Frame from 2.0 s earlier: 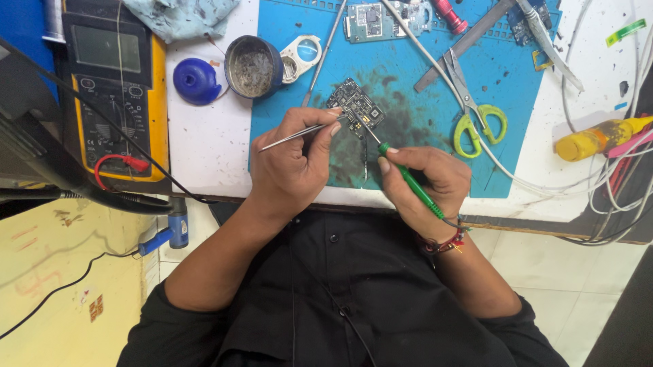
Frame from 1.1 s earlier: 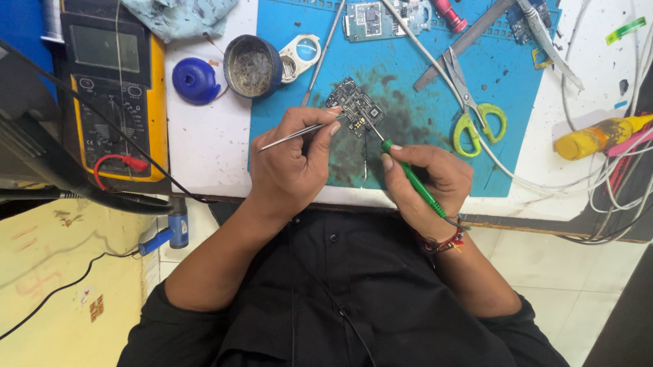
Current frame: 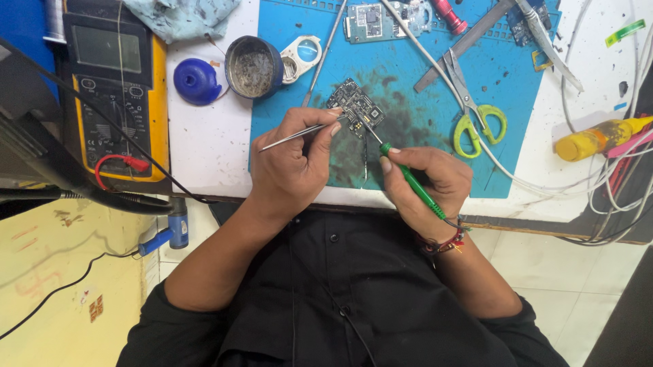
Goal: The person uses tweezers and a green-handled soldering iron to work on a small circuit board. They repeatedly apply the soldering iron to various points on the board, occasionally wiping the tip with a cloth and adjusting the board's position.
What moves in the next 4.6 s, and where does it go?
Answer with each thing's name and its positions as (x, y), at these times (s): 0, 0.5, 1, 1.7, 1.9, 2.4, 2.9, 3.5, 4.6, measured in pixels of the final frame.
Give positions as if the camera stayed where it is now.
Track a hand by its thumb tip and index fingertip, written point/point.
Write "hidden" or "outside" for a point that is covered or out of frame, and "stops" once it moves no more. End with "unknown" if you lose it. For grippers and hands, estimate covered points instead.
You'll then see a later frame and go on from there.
metal tweezers: (299, 134) (299, 134) (298, 134) (296, 127) (279, 128) (261, 135) (268, 127) (301, 127) (303, 132)
green-handled soldering iron: (406, 173) (407, 171) (405, 170) (425, 162) (403, 142) (394, 119) (382, 126) (410, 181) (401, 179)
small black circuit board: (355, 106) (355, 105) (353, 105) (354, 108) (356, 113) (367, 116) (354, 113) stops
left hand: (336, 125)/(325, 119) (336, 125)/(325, 119) (335, 125)/(325, 119) (332, 122)/(326, 113) (322, 123)/(313, 115) (305, 123)/(290, 111) (310, 121)/(298, 110) (336, 124)/(330, 117) (341, 125)/(332, 117)
right hand: (389, 159)/(394, 152) (389, 159)/(394, 152) (388, 157)/(394, 149) (400, 148)/(403, 131) (362, 154)/(391, 113) (348, 133)/(389, 87) (354, 138)/(369, 99) (396, 168)/(403, 160) (387, 167)/(397, 165)

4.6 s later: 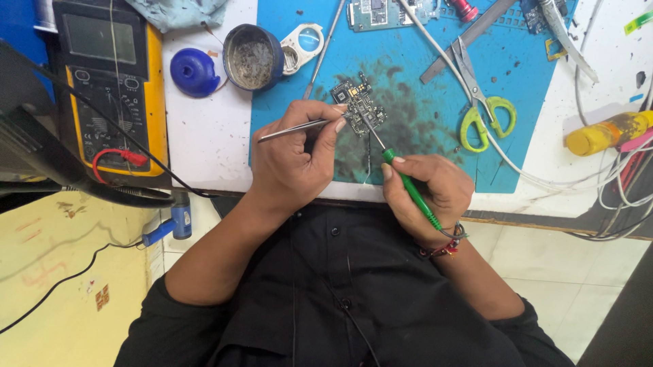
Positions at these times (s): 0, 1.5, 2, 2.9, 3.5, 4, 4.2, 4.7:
green-handled soldering iron: (403, 176) (404, 178) (405, 178) (404, 177) (403, 180) (403, 176) (404, 175) (520, 230)
right hand: (389, 164)/(399, 162) (390, 166)/(400, 163) (391, 165)/(400, 164) (390, 164)/(399, 163) (389, 166)/(399, 163) (388, 164)/(398, 162) (390, 164)/(400, 161) (501, 188)/(506, 188)

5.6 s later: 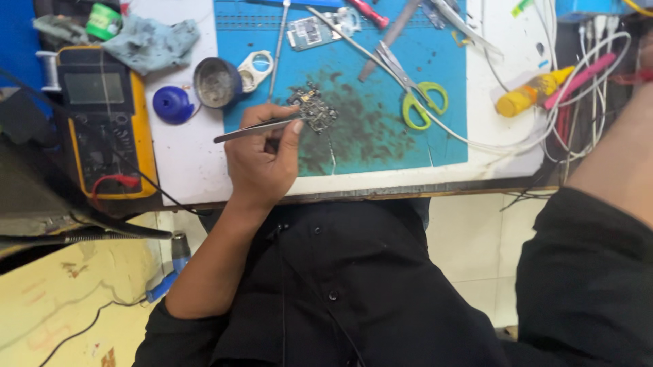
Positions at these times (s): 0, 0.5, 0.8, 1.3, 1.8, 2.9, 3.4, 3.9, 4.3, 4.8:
metal tweezers: (258, 128) (235, 164) (240, 164) (256, 171) (242, 151) (303, 119) (307, 122) (306, 119) (311, 119) (313, 119)
stained light blue cloth: (151, 44) (151, 44) (151, 44) (151, 44) hidden (319, 125) (329, 141) (320, 156) (324, 155) (326, 152)
left hand: (298, 122)/(291, 111) (269, 152)/(273, 153) (267, 158)/(271, 157) (283, 163)/(280, 168) (273, 149)/(276, 156) (306, 128)/(308, 122) (310, 131)/(308, 130) (310, 129)/(309, 124) (310, 132)/(309, 126) (312, 133)/(309, 130)

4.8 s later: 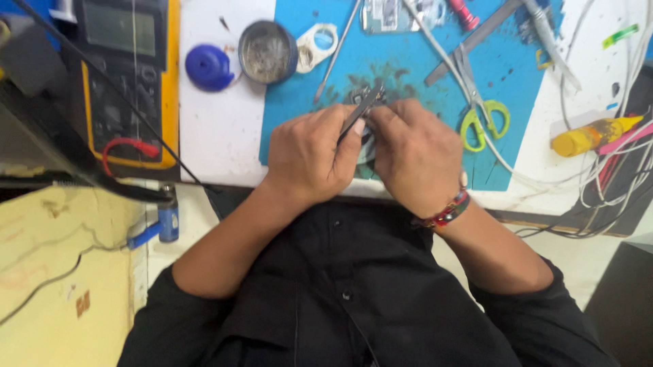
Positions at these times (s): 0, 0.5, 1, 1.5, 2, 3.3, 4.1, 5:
metal tweezers: (360, 110) (354, 110) (355, 106) (353, 108) (355, 159) (429, 148) (423, 149) (422, 149)
small black circuit board: (367, 101) (363, 101) (368, 98) (368, 107) (371, 114) (371, 110) stops
stained light blue cloth: (367, 150) (362, 150) (365, 146) (376, 151) (498, 42) stops
left hand: (357, 126)/(351, 121) (356, 122)/(352, 119) (358, 119)/(353, 117) (357, 117)/(356, 114) (368, 151)/(349, 154) (365, 139)/(365, 75) (364, 135)/(368, 76) (365, 138)/(373, 71)
right hand: (382, 136)/(370, 117) (382, 138)/(369, 117) (383, 135)/(370, 116) (402, 130)/(399, 124) (402, 175)/(422, 138) (406, 145)/(413, 123) (398, 135)/(401, 121) (398, 134)/(402, 120)

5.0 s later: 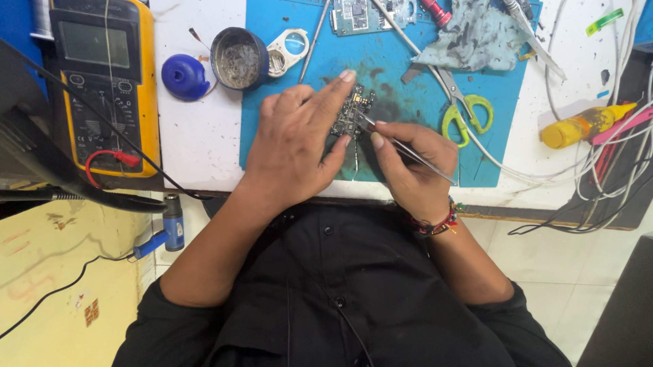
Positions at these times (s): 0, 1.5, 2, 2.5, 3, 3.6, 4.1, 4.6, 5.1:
metal tweezers: (406, 149) (399, 157) (400, 158) (401, 156) (400, 156) (414, 147) (440, 149) (412, 150) (402, 148)
left hand: (347, 140)/(347, 74) (352, 135)/(332, 75) (353, 136)/(333, 77) (353, 137)/(334, 78) (353, 137)/(333, 78) (344, 140)/(344, 84) (356, 146)/(330, 138) (352, 137)/(343, 76) (351, 135)/(342, 76)
right hand: (381, 135)/(384, 121) (373, 139)/(378, 121) (374, 138)/(377, 122) (374, 139)/(378, 123) (373, 139)/(378, 122) (390, 137)/(399, 118) (416, 143)/(423, 132) (382, 133)/(385, 117) (371, 133)/(373, 120)

